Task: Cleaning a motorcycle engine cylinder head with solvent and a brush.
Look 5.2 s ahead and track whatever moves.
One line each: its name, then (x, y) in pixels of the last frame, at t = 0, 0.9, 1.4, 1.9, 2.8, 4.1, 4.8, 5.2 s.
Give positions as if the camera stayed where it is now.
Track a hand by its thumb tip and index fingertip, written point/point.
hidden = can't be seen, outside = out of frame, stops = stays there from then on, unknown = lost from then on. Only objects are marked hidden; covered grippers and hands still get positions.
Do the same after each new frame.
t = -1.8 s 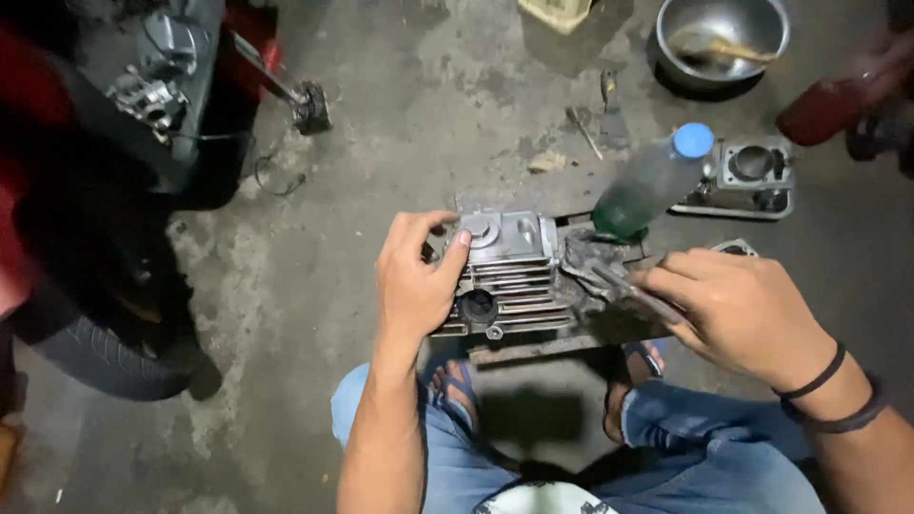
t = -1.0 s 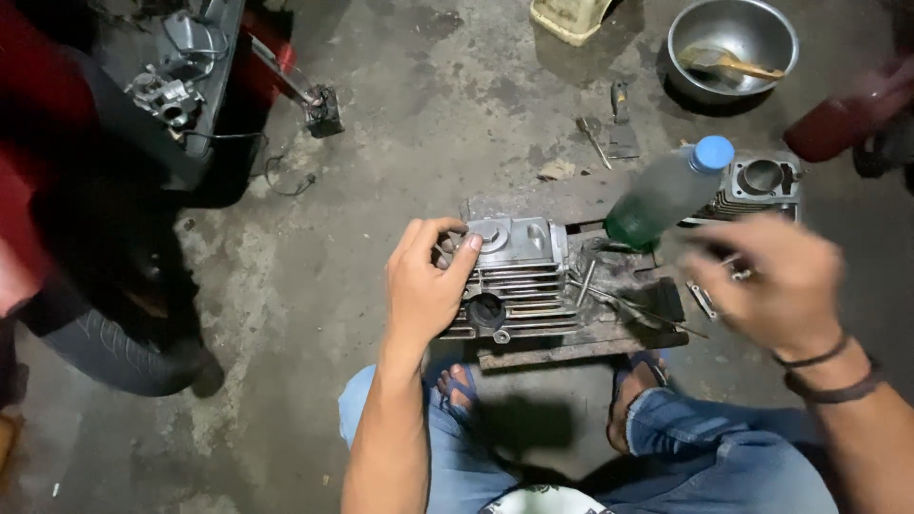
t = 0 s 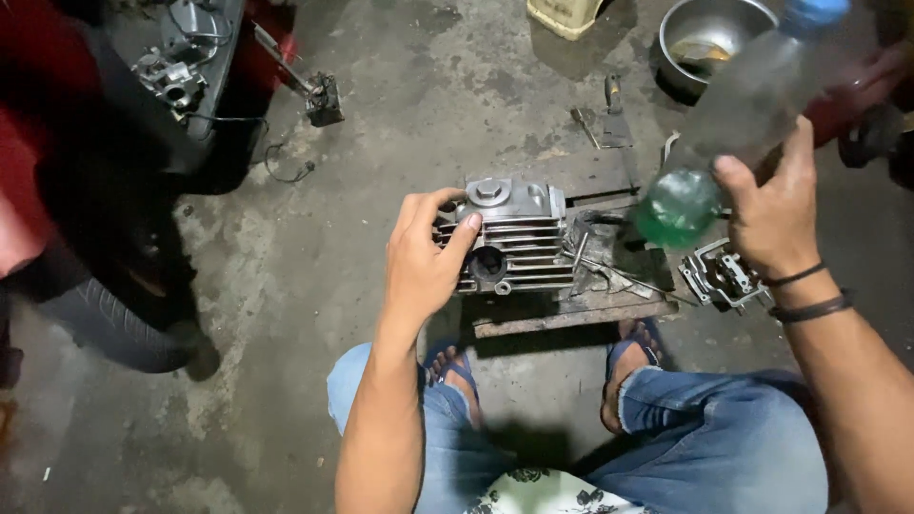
plastic bottle of green liquid with blue cap: (731, 128) (610, 235) (671, 388) (817, 285) (634, 377) (683, 365) (715, 363) (687, 378)
left hand: (473, 221)/(460, 196) (519, 261)/(495, 199) (634, 344)/(660, 315) (398, 237)/(372, 193) (374, 228)/(368, 203) (389, 217)/(383, 196) (393, 220)/(389, 199) (392, 222)/(391, 201)
right hand: (720, 163)/(756, 112) (618, 242)/(640, 126) (681, 311)/(691, 283) (679, 260)/(718, 310) (663, 374)/(677, 392) (754, 413)/(737, 406) (811, 419)/(774, 365) (773, 427)/(772, 407)

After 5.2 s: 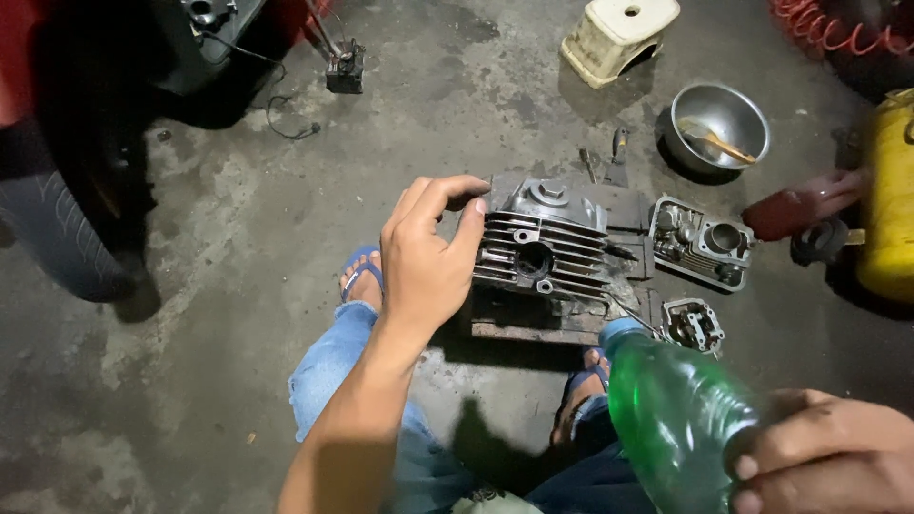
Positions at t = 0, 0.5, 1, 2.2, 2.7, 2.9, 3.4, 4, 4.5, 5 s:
finned metal cylinder head: (538, 243) (539, 244) (537, 247) (536, 245) (538, 235) (540, 217) (541, 205) (529, 193) (508, 189) (506, 189)
plastic bottle of green liquid with blue cap: (685, 428) (688, 427) (766, 384) (648, 236) (622, 229) (620, 229) (626, 230) (621, 230) (671, 201) (667, 185)
left hand: (475, 210)/(482, 190) (477, 210)/(483, 194) (479, 215)/(483, 194) (499, 292)/(503, 205) (505, 271)/(503, 184) (520, 239)/(503, 162) (524, 203)/(494, 141) (513, 176)/(473, 135) (490, 171)/(446, 163) (485, 177)/(439, 173)
right hand: (757, 487)/(758, 469) (757, 485)/(753, 490) (856, 313)/(864, 304) (670, 182)/(707, 185) (615, 230)/(662, 208) (616, 232)/(649, 216) (624, 222)/(616, 213) (602, 278)/(648, 228) (698, 186)/(733, 157) (688, 195)/(746, 137)

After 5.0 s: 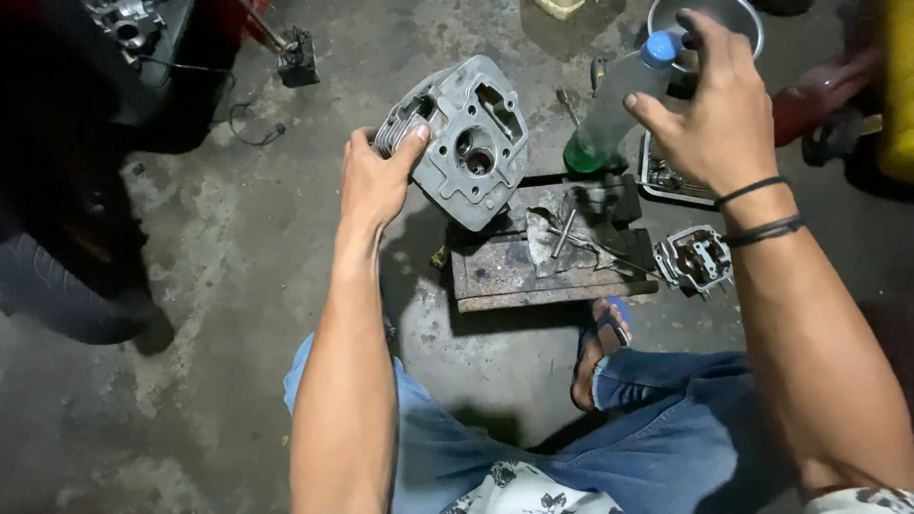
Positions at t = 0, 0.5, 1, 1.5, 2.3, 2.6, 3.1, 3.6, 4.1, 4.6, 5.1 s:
finned metal cylinder head: (460, 141) (449, 145) (439, 144) (444, 146) (446, 143) (447, 145) (446, 146) (447, 141) (448, 141) (443, 140) (438, 134)
dirty gray rag: (568, 238) (568, 238) (568, 238) (568, 238) (568, 238) (586, 189) (606, 165) (642, 94) (499, 205) (471, 187) (439, 149)
left hand: (422, 134)/(381, 141) (423, 159)/(371, 148) (424, 160)/(367, 146) (424, 162)/(371, 148) (418, 163)/(369, 150) (418, 161)/(370, 150) (416, 164)/(362, 149) (415, 167)/(367, 152) (425, 156)/(375, 149) (419, 151)/(367, 144) (421, 149)/(365, 145)
right hand: (641, 102)/(690, 17) (533, 207)/(523, 176) (499, 177)/(509, 172) (534, 199)/(535, 166) (595, 230)/(597, 218) (620, 201)/(628, 185) (717, 144)/(751, 139) (726, 182)/(720, 143) (550, 207)/(547, 178) (515, 205)/(505, 194) (471, 174)/(453, 136)

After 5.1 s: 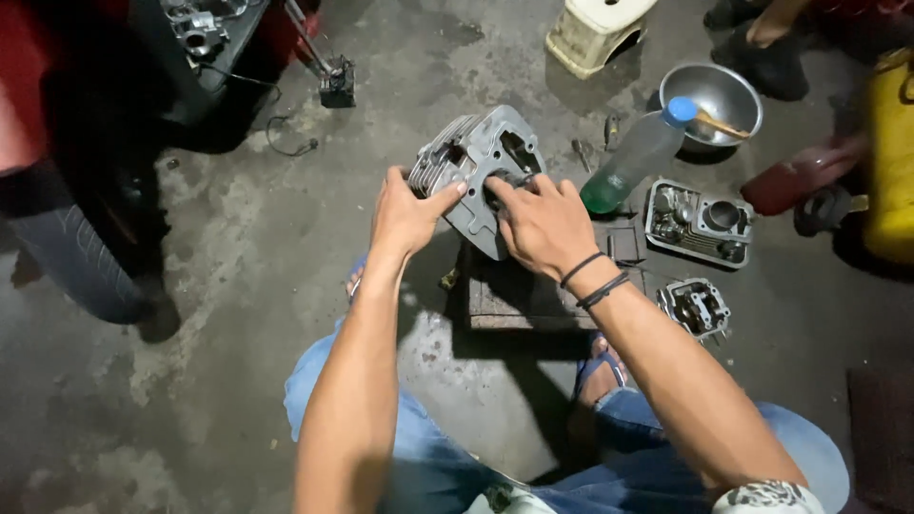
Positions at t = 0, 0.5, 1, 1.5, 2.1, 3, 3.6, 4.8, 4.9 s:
finned metal cylinder head: (481, 177) (476, 174) (483, 182) (487, 184) (487, 182) (494, 188) (493, 186) (493, 204) (493, 202)
dirty gray rag: (511, 193) (502, 191) (509, 192) (548, 192) (516, 197) (536, 218) (518, 213) (556, 235) (554, 238)
left hand: (467, 188)/(412, 178) (466, 179)/(407, 174) (468, 185)/(413, 173) (471, 180)/(410, 169) (473, 188)/(418, 176) (478, 199)/(421, 180) (479, 201)/(425, 184) (473, 218)/(427, 180) (475, 215)/(433, 178)
right hand: (507, 216)/(495, 180) (514, 214)/(510, 186) (538, 217)/(491, 211) (559, 195)/(549, 148) (505, 252)/(506, 200) (543, 207)/(562, 163) (516, 231)/(531, 173) (573, 233)/(570, 216) (558, 239)/(567, 222)

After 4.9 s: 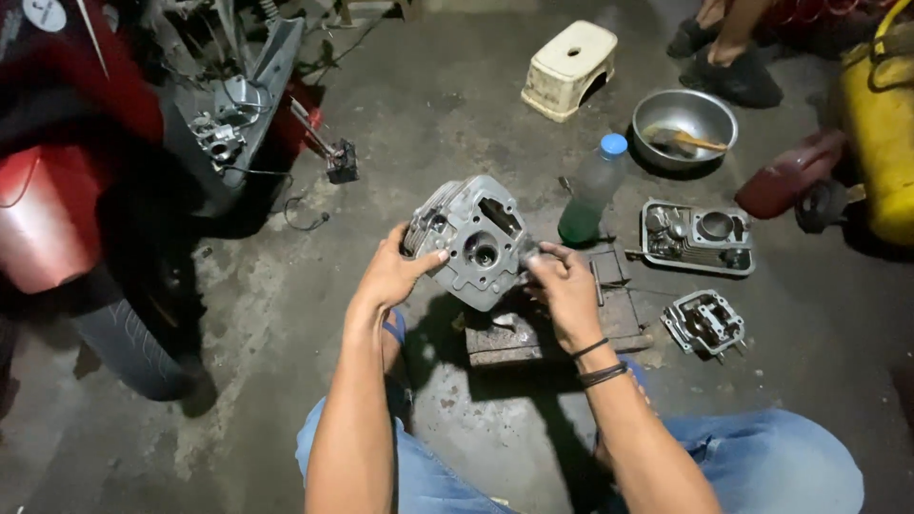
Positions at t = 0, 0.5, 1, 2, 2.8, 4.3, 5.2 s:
dirty gray rag: (530, 264) (532, 280) (524, 259) (494, 245) (511, 244) (519, 247) (498, 246)
left hand: (451, 254)/(413, 227) (449, 253)/(411, 217) (447, 250)/(411, 220) (460, 254)/(425, 210) (465, 258)/(431, 215) (470, 264)/(436, 218) (465, 255)/(428, 213)
right hand: (535, 264)/(543, 248) (532, 282)/(550, 258) (518, 255)/(522, 251) (493, 232)/(497, 228) (528, 259)/(500, 248) (511, 273)/(500, 262) (518, 273)/(509, 260)

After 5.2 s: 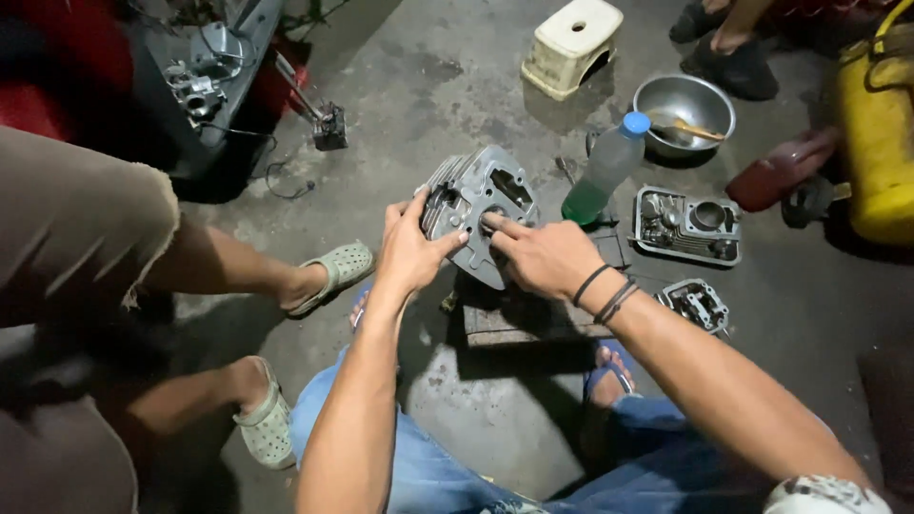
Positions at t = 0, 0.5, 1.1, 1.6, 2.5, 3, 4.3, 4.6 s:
dirty gray rag: (500, 228) (497, 233) (528, 241) (537, 247) (506, 252) (508, 244) (523, 267) (526, 247)
left hand: (465, 237)/(427, 191) (466, 234)/(426, 188) (467, 235)/(427, 191) (466, 236)/(426, 191) (470, 243)/(429, 194) (473, 247)/(430, 198) (455, 226)/(400, 218) (464, 236)/(407, 221)
right hand: (519, 258)/(510, 243) (499, 246)/(486, 241) (519, 242)/(533, 215) (523, 239)/(540, 243) (503, 233)/(477, 213) (507, 264)/(494, 226) (513, 220)/(527, 222) (511, 199)/(527, 204)

